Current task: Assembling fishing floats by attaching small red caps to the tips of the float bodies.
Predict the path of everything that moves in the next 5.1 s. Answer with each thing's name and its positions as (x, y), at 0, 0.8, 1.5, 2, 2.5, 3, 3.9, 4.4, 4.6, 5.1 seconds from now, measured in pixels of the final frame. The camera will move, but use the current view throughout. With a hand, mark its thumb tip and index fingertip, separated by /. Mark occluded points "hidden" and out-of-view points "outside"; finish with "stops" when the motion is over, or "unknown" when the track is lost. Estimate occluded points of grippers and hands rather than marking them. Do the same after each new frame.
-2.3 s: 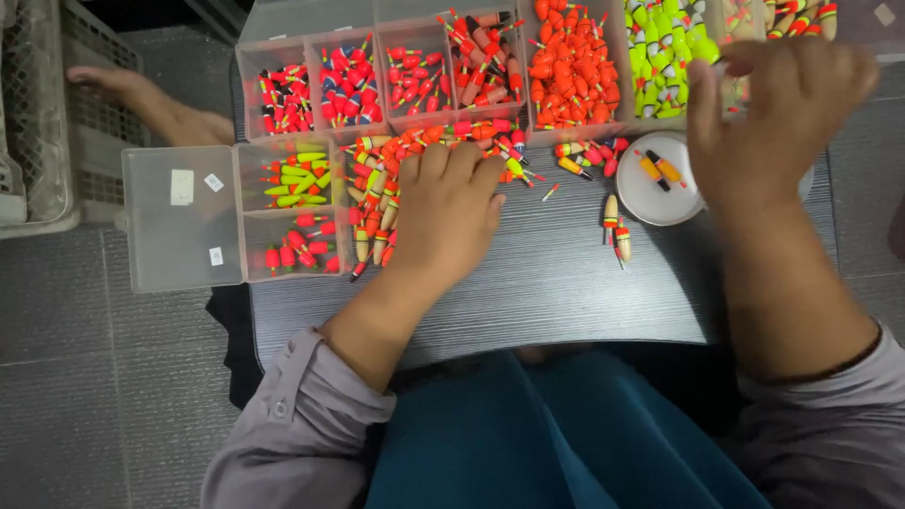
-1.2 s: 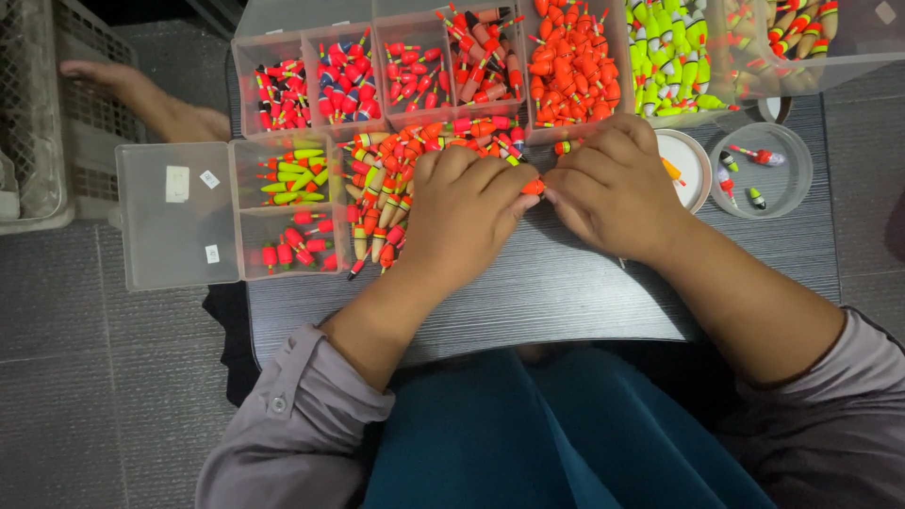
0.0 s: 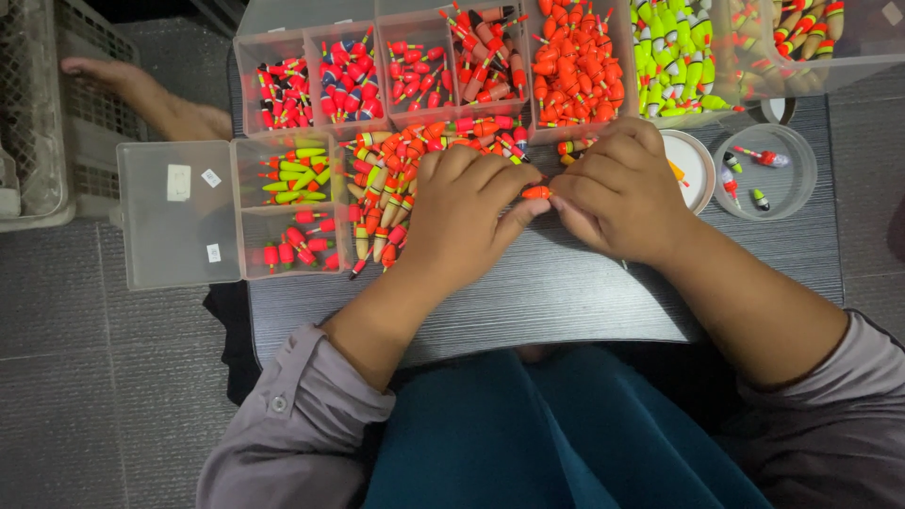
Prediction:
neon yellow float with white and black end: (522, 167) (522, 167) (522, 167) (521, 193) (530, 186) (534, 185) stops
left hand: (544, 204)/(538, 172) (546, 206)/(540, 167) (502, 188)/(512, 151) (524, 194)/(517, 178) (533, 186)/(520, 173) (538, 193)/(533, 169) stops
right hand: (550, 196)/(555, 185) (549, 196)/(552, 185) (552, 170)/(560, 151) (525, 196)/(537, 183) (541, 185)/(543, 176) (543, 189)/(545, 181) stops

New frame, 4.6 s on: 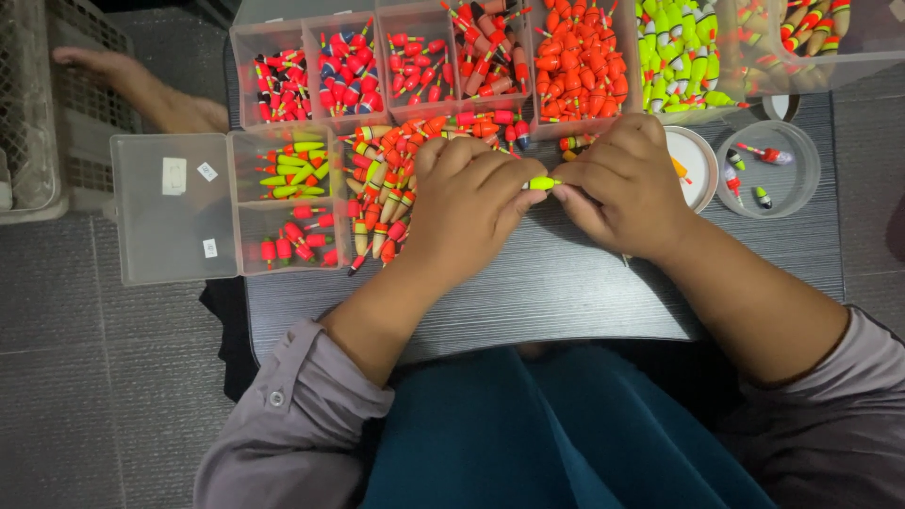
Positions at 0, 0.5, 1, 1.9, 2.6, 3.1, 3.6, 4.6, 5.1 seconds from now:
neon yellow float with white and black end: (542, 184) (541, 183) (540, 184) (564, 149) hidden hidden hidden hidden hidden
amber float with black end: (570, 156) (570, 156) (570, 156) (570, 156) (570, 156) (575, 161) (568, 165) (525, 176) (542, 194)
left hand: (545, 194)/(543, 165) (542, 190)/(540, 167) (542, 192)/(543, 161) (536, 187)/(530, 125) (522, 181)/(533, 161) (524, 180)/(534, 165) (528, 183)/(534, 165) (530, 186)/(536, 162) (537, 206)/(541, 182)
right hand: (552, 184)/(553, 172) (551, 189)/(554, 176) (551, 188)/(552, 174) (583, 163)/(595, 145) (583, 173)/(578, 160) (591, 161)/(589, 151) (565, 165)/(576, 156) (570, 181)/(574, 170) (573, 189)/(574, 178)

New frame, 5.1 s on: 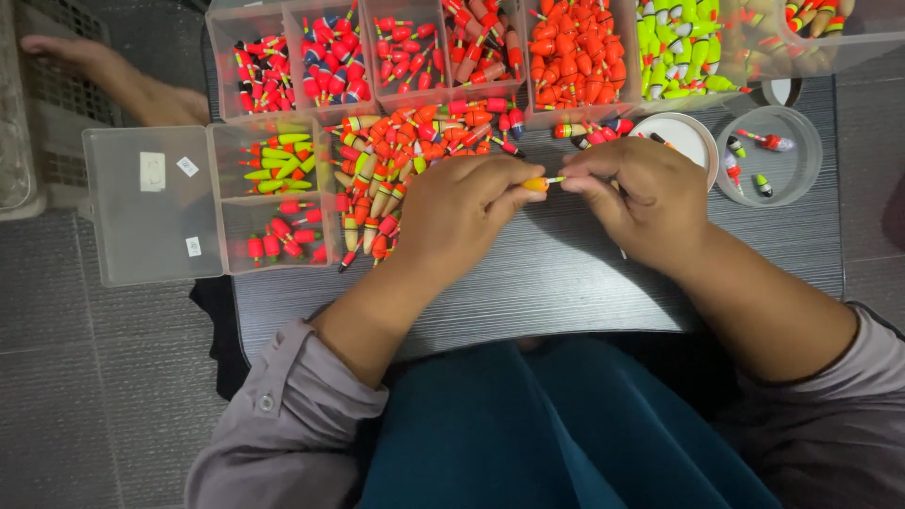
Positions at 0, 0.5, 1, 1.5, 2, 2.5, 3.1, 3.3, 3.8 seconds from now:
amber float with black end: (534, 184) (535, 188) (530, 181) (558, 230) (572, 254) (570, 247) (445, 125) (504, 160) (501, 177)
left hand: (529, 196)/(534, 170) (528, 193)/(532, 178) (531, 190)/(533, 173) (543, 242)/(560, 256) (567, 266)/(557, 262) (564, 260)/(563, 261) (449, 139)/(452, 116) (498, 170)/(510, 148) (504, 184)/(516, 156)
right hand: (567, 177)/(568, 165) (559, 181)/(557, 177) (551, 174)/(550, 171) (585, 230)/(577, 221) (600, 257)/(600, 254) (598, 251)/(594, 248) (504, 226)/(479, 198) (511, 220)/(489, 197) (530, 207)/(510, 186)

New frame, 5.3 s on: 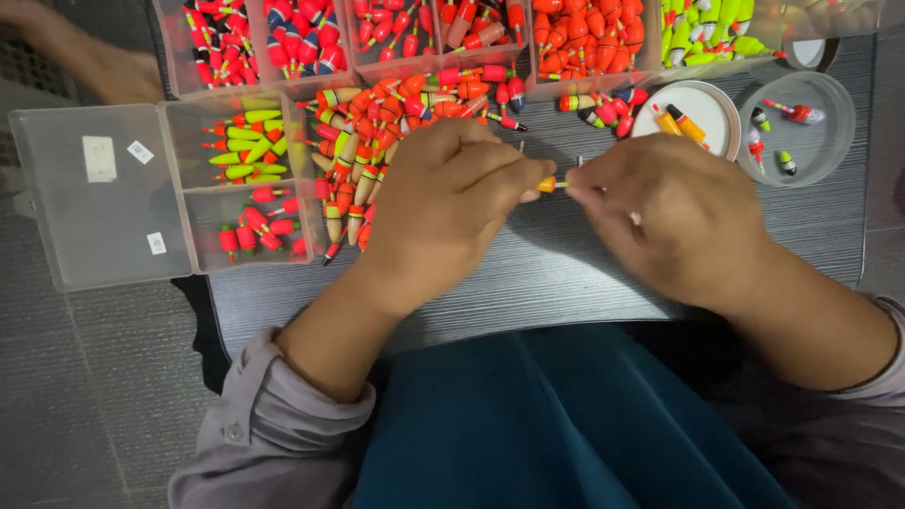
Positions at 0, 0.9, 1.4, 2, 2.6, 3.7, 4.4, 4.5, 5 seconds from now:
amber float with black end: (544, 185) (545, 177) (551, 182) (703, 125) (704, 103) stops
striped wooden float: (624, 170) (624, 170) (624, 170) (624, 170) (565, 165) (548, 168) (550, 157) stops
left hand: (533, 184)/(549, 166) (521, 191)/(542, 158) (525, 194)/(537, 170) (525, 166)/(528, 130) (542, 186)/(532, 163) (519, 171)/(515, 177) (515, 166)/(520, 164) stops
right hand: (581, 186)/(618, 200) (572, 185)/(561, 206) (580, 196)/(575, 193) (717, 153)/(706, 123) (581, 174)/(578, 155) (552, 173)/(561, 152) (549, 170)/(561, 137) (555, 167)/(565, 143) (557, 167)/(569, 146)

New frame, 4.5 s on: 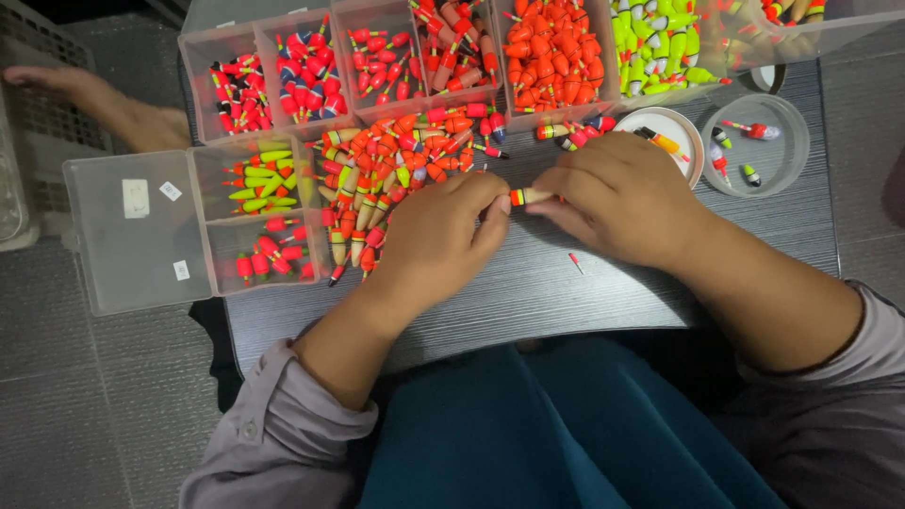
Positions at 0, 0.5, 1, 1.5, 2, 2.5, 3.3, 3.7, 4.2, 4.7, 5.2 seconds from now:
wooden float with orange head: (553, 131) (553, 131) (553, 131) (553, 131) (553, 131) (534, 178) (519, 222) (416, 156) (366, 152) (465, 165) (526, 206)
thin red-tipped stem: hidden hidden hidden hidden hidden hidden (532, 208) (525, 220) (522, 222) (515, 191) (542, 203)
left hand: (499, 205)/(506, 204) (502, 206)/(508, 202) (503, 206)/(509, 198) (509, 202)/(515, 184) (507, 200)/(512, 185) (513, 205)/(508, 165) (514, 223)/(515, 205) (439, 167)/(408, 141) (404, 156)/(372, 136) (479, 181)/(474, 152) (522, 219)/(530, 196)
right hand: (535, 203)/(542, 183) (537, 203)/(546, 185) (531, 201)/(542, 182) (763, 41)/(774, 43) (556, 168)/(556, 124) (545, 188)/(541, 170) (567, 206)/(570, 200) (539, 229)/(534, 211) (541, 226)/(546, 210) (546, 200)/(512, 173) (572, 208)/(571, 194)

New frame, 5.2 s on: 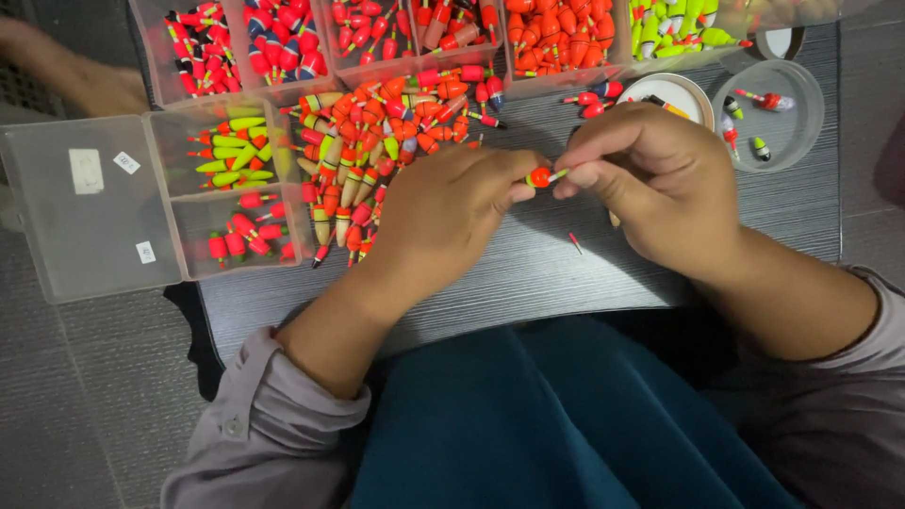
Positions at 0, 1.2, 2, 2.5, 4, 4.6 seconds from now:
thin red-tipped stem: (559, 175) (545, 167) hidden hidden hidden (571, 160)
left hand: (523, 190)/(533, 165) (521, 187)/(519, 168) (526, 204)/(531, 192) (527, 198)/(527, 181) (520, 182)/(531, 167) (528, 180)/(530, 149)
right hand: (578, 178)/(579, 163) (551, 168)/(555, 152) (563, 195)/(563, 184) (555, 175)/(556, 197) (566, 174)/(561, 174) (549, 175)/(552, 148)

